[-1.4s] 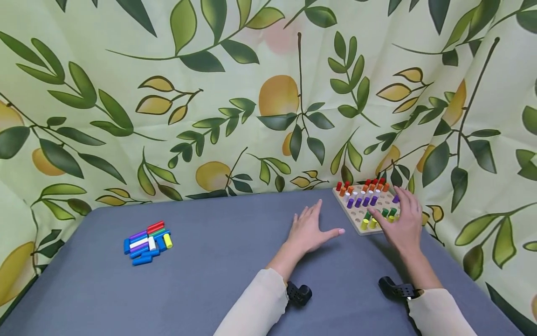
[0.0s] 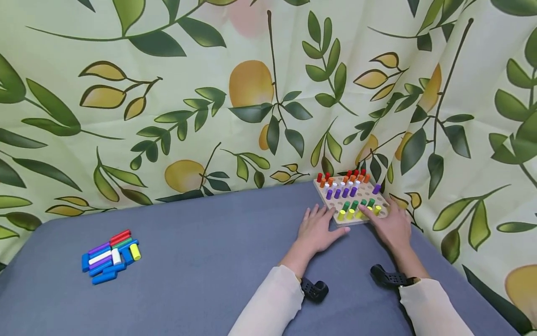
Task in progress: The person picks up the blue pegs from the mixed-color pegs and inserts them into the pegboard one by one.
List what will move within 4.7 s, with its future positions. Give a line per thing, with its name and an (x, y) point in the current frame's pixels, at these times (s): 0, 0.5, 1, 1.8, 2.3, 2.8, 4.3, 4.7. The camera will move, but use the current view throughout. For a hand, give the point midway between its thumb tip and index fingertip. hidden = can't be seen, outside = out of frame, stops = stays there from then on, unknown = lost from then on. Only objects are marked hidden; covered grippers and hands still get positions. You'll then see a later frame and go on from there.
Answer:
wooden pegboard with colored pegs: (352, 200) (350, 200) (340, 202) (322, 208) (313, 209) (292, 210) (231, 215) (232, 215)
left hand: (346, 218) (338, 220) (326, 222) (307, 230) (296, 231) (272, 231) (207, 238) (207, 238)
right hand: (381, 203) (380, 209) (370, 215) (352, 218) (343, 220) (322, 222) (258, 228) (259, 226)

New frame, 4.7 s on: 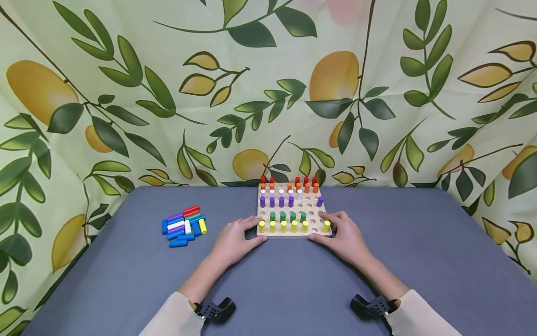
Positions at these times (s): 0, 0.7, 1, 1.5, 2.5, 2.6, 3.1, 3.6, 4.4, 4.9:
blue peg: (197, 219) (197, 219) (198, 218) (199, 216) (204, 216) (204, 215) (214, 206) (238, 196) (258, 197) (259, 202)
left hand: (266, 229) (248, 224) (213, 212) (202, 214) (205, 217) (205, 215) (218, 206) (244, 197) (264, 199) (265, 205)

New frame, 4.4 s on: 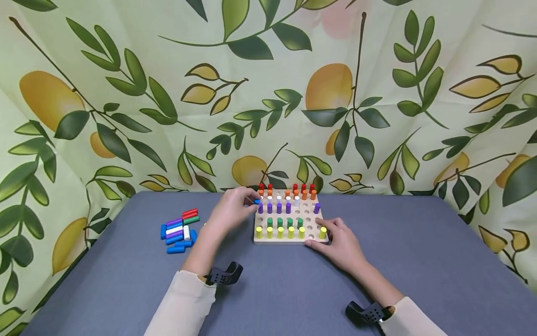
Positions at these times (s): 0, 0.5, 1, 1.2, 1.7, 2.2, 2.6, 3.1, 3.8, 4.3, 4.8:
blue peg: (256, 202) (257, 207) (257, 209) (259, 211) stops
left hand: (261, 204) (263, 210) (263, 213) (265, 215) (265, 215) (265, 217) (261, 215) (242, 208) (183, 220) (176, 225) (176, 227)

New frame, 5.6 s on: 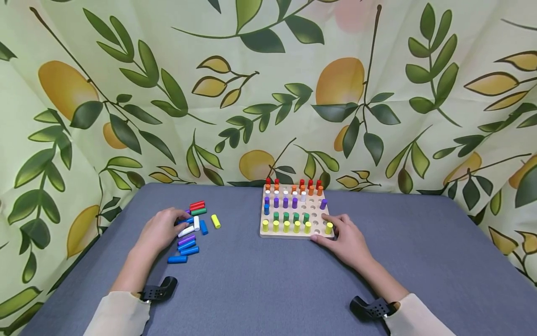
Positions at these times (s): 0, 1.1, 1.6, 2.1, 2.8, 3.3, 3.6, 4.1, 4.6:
blue peg: (189, 220) (209, 206) (248, 191) (277, 181) (274, 188) (275, 198) (276, 202) stops
left hand: (189, 223) (213, 208) (255, 190) (281, 182) (279, 192) (280, 201) (281, 205) (280, 208) (281, 210)

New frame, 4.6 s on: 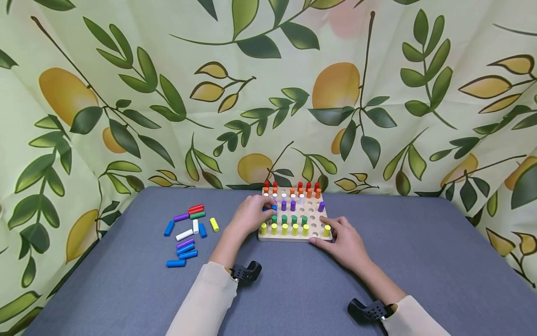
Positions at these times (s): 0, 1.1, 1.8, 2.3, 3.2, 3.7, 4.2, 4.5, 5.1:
blue peg: (169, 228) (169, 228) (169, 230) (173, 226) (176, 216) (203, 205) (236, 197) (252, 190) (277, 188)
left hand: (279, 212) (235, 207) (172, 220) (172, 230) (180, 218) (207, 208) (241, 199) (258, 193) (282, 189)

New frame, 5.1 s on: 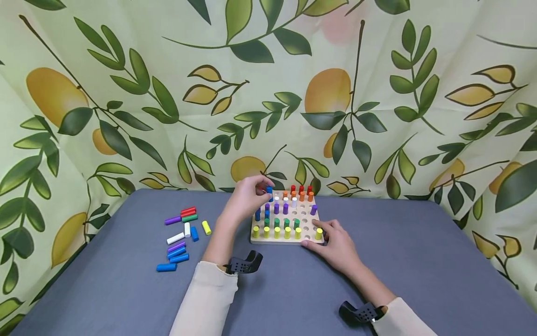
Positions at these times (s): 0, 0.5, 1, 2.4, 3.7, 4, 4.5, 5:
blue peg: (269, 190) (273, 198) (277, 206) (277, 214) stops
left hand: (275, 191) (278, 200) (283, 210) (268, 213) (198, 226) (200, 232) (201, 237) (201, 237)

